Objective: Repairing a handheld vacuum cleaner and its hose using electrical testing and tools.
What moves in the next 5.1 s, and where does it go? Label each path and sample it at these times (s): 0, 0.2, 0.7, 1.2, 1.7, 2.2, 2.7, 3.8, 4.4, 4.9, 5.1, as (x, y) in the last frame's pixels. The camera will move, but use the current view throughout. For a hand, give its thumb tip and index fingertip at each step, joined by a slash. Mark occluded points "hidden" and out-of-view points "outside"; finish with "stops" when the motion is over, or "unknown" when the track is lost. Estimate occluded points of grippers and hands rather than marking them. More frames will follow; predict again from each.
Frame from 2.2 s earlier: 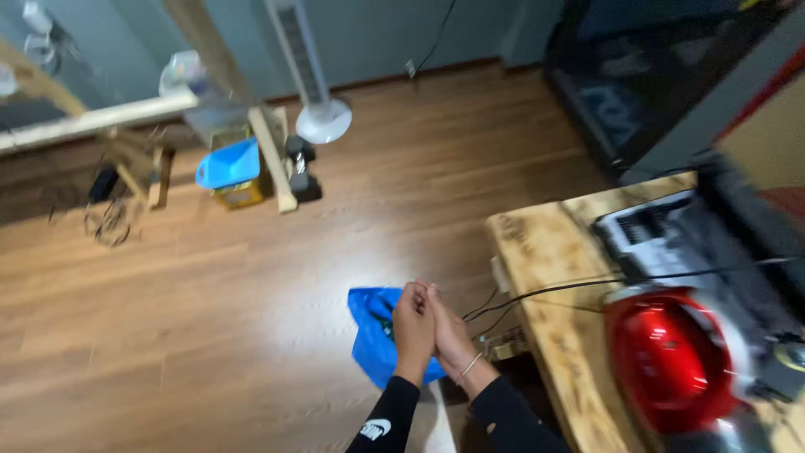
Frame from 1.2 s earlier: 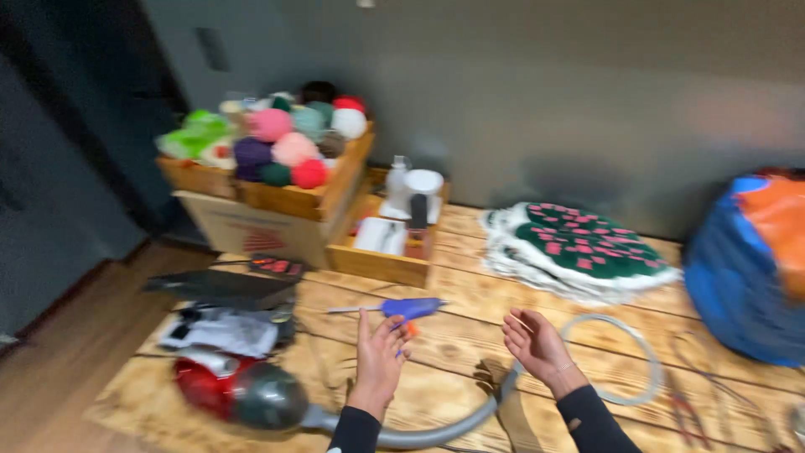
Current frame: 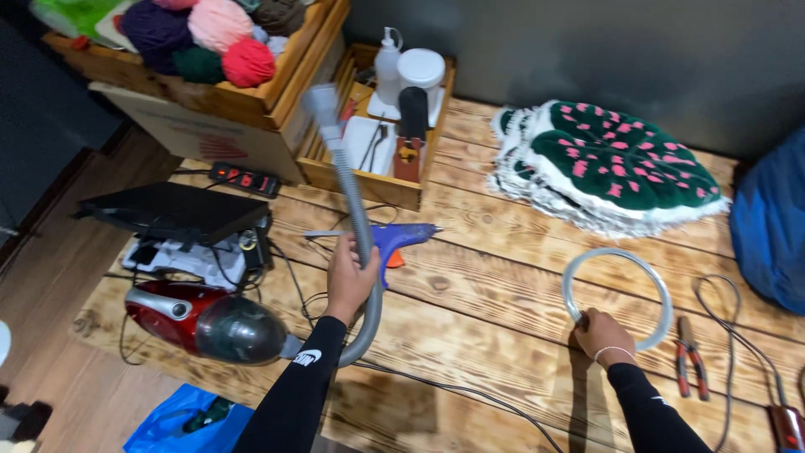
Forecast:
red handheld vacuum cleaner with grey hose and cord: (208, 323) (206, 324) (219, 311) (219, 311) (219, 311) (219, 311) (219, 311) (219, 311) (219, 311) (219, 311) (210, 309)
black plastic tool case with grey insert: (182, 235) (182, 235) (182, 235) (182, 235) (182, 235) (182, 235) (182, 235) (182, 235) (183, 188) (192, 195) (192, 195)
left hand: (377, 249)/(362, 238) (352, 244)/(337, 241) (405, 274)/(392, 264) (248, 303)/(244, 303) (165, 252)/(152, 243) (162, 220)/(177, 218) (171, 175)/(182, 171) (174, 207)/(176, 209) (202, 145)/(204, 145) (214, 246)/(228, 243) (193, 296)/(214, 292)
right hand: (576, 327)/(585, 320) (574, 323)/(584, 319) (451, 297)/(452, 283) (427, 296)/(428, 275) (322, 267)/(324, 247) (249, 243)/(252, 210) (274, 191)/(276, 181) (266, 179)/(279, 175) (277, 160)/(284, 158) (270, 286)/(265, 282) (157, 358)/(161, 352)

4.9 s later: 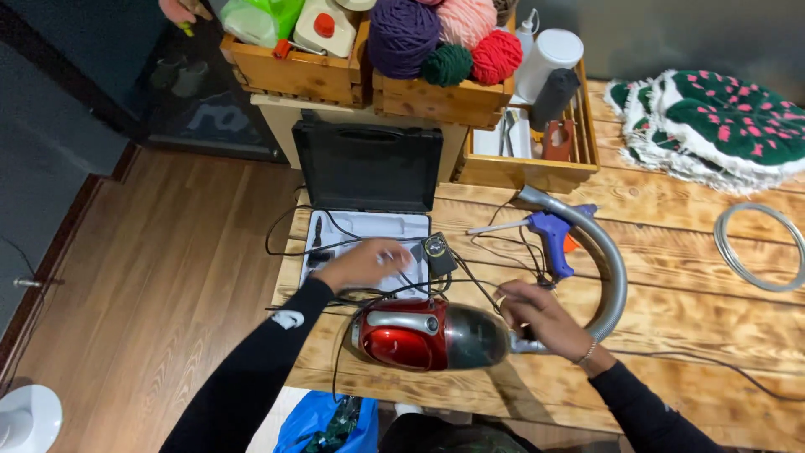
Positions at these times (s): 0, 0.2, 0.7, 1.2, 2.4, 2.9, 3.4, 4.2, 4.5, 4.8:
red handheld vacuum cleaner with grey hose and cord: (431, 335) (429, 338) (446, 358) (534, 369) (671, 430) (591, 422) outside outside outside outside
left hand: (406, 267)/(408, 261) (419, 327)/(417, 318) (432, 347)/(400, 341) (452, 367)/(460, 397) outside outside (381, 440)/(379, 418) outside outside (43, 420)/outside
right hand: (512, 302)/(496, 299) (457, 405)/(441, 397) (580, 429)/(572, 422) (621, 387)/(627, 378) outside/(643, 357) (628, 398)/(565, 337) (509, 369)/(466, 406) (284, 398)/(278, 400) (306, 447)/(325, 430) outside

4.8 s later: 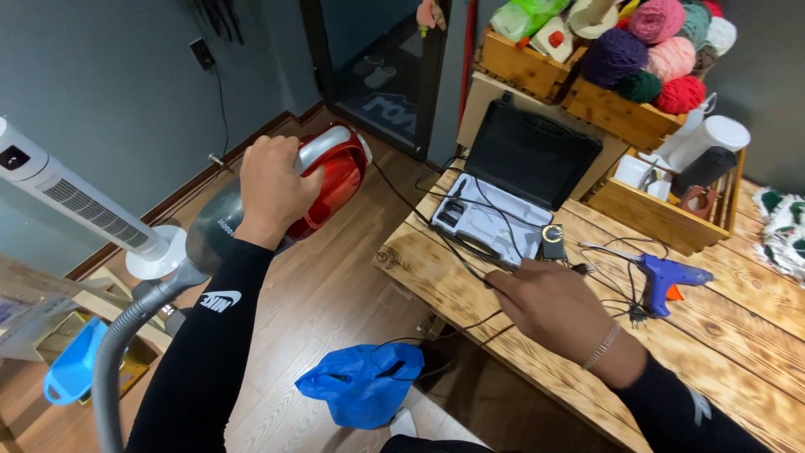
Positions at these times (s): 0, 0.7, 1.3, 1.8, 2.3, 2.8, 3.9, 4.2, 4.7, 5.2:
red handheld vacuum cleaner with grey hose and cord: (292, 195) (425, 199) (479, 270) (553, 295) (492, 247) (521, 264) (570, 266) (542, 217) (594, 331) (609, 296)
left hand: (321, 168)/(300, 160) (449, 169)/(433, 161) (521, 263)/(517, 244) (553, 270)/(572, 256) (500, 208)/(504, 207) (552, 225)/(557, 228) (584, 213)/(578, 218) (576, 168)/(548, 168) (619, 328)/(634, 296) (608, 264)/(627, 237)
right hand: (494, 300)/(498, 291) (616, 366)/(601, 373) (684, 252)/(671, 231) (571, 267)/(559, 270) (692, 342)/(647, 331) (596, 298)/(591, 241) (627, 316)/(608, 323) (567, 385)/(565, 365) (688, 254)/(674, 243) (605, 325)/(602, 300)

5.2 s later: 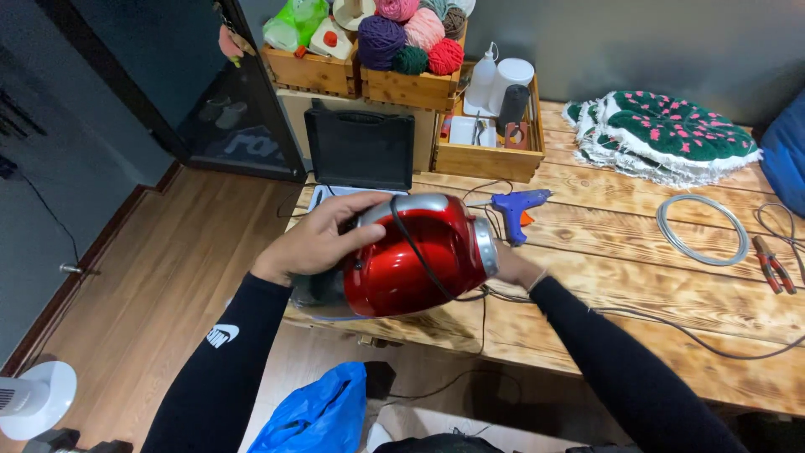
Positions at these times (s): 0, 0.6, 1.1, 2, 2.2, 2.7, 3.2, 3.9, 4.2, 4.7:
red handheld vacuum cleaner with grey hose and cord: (400, 258) (363, 257) (425, 303) (379, 272) (391, 293) (404, 254) (374, 245) (384, 267) (366, 246) (367, 281)
left hand: (381, 232)/(399, 201) (374, 213)/(378, 195) (430, 283)/(437, 252) (398, 229)/(387, 215) (421, 263)/(420, 243) (394, 227)/(385, 192) (376, 200)/(367, 187) (399, 235)/(403, 211) (380, 209)/(379, 188) (409, 268)/(416, 237)
right hand: (466, 270)/(456, 250) (458, 314)/(465, 317) (435, 207)/(428, 208) (477, 291)/(478, 292) (445, 226)/(445, 226) (444, 266)/(443, 243) (468, 309)/(483, 322) (444, 303)/(440, 282) (428, 320)/(421, 334) (440, 214)/(439, 216)

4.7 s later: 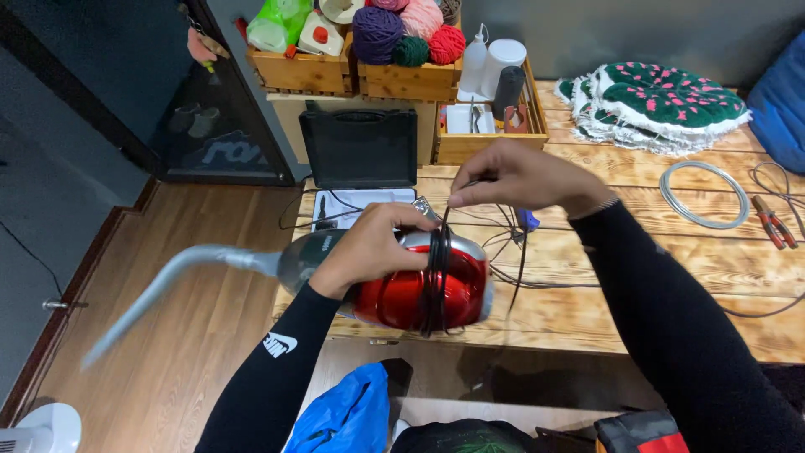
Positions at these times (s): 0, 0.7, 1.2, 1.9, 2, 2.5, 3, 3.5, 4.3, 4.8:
red handheld vacuum cleaner with grey hose and cord: (387, 278) (398, 230) (407, 290) (429, 309) (428, 308) (422, 302) (428, 302) (430, 304) (432, 310) (435, 313)
left hand: (429, 261)/(432, 229) (415, 198)/(401, 179) (451, 285)/(454, 264) (453, 316)/(462, 296) (451, 314)/(458, 292) (463, 325)/(457, 280) (465, 326)/(457, 286) (461, 322)/(459, 289) (451, 320)/(460, 291) (456, 289)/(456, 287)
right hand: (457, 204)/(454, 206) (443, 319)/(437, 332) (493, 290)/(484, 291) (479, 293)/(474, 301) (481, 288)/(479, 300) (488, 301)/(482, 314) (473, 332)/(472, 351) (483, 323)/(475, 318) (477, 318)/(474, 324) (475, 322)/(468, 323)

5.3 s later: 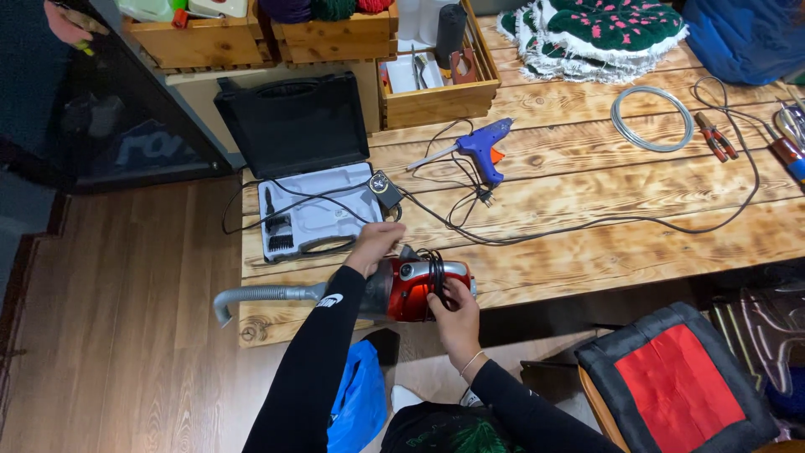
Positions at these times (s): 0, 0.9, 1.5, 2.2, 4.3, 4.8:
red handheld vacuum cleaner with grey hose and cord: (405, 288) (404, 284) (389, 298) (446, 258) hidden (523, 237)
black plastic tool case with grey insert: (308, 169) (308, 169) (308, 169) (308, 169) (329, 170) (325, 166)
left hand: (404, 232)/(407, 230) (405, 238)/(398, 229) (366, 253)/(358, 252) (285, 305)/(280, 285) (320, 138)/(312, 126) (307, 127)/(295, 115)
right hand: (431, 294)/(436, 284) (442, 310)/(445, 290) (422, 258)/(434, 268) (490, 212)/(487, 222) unknown

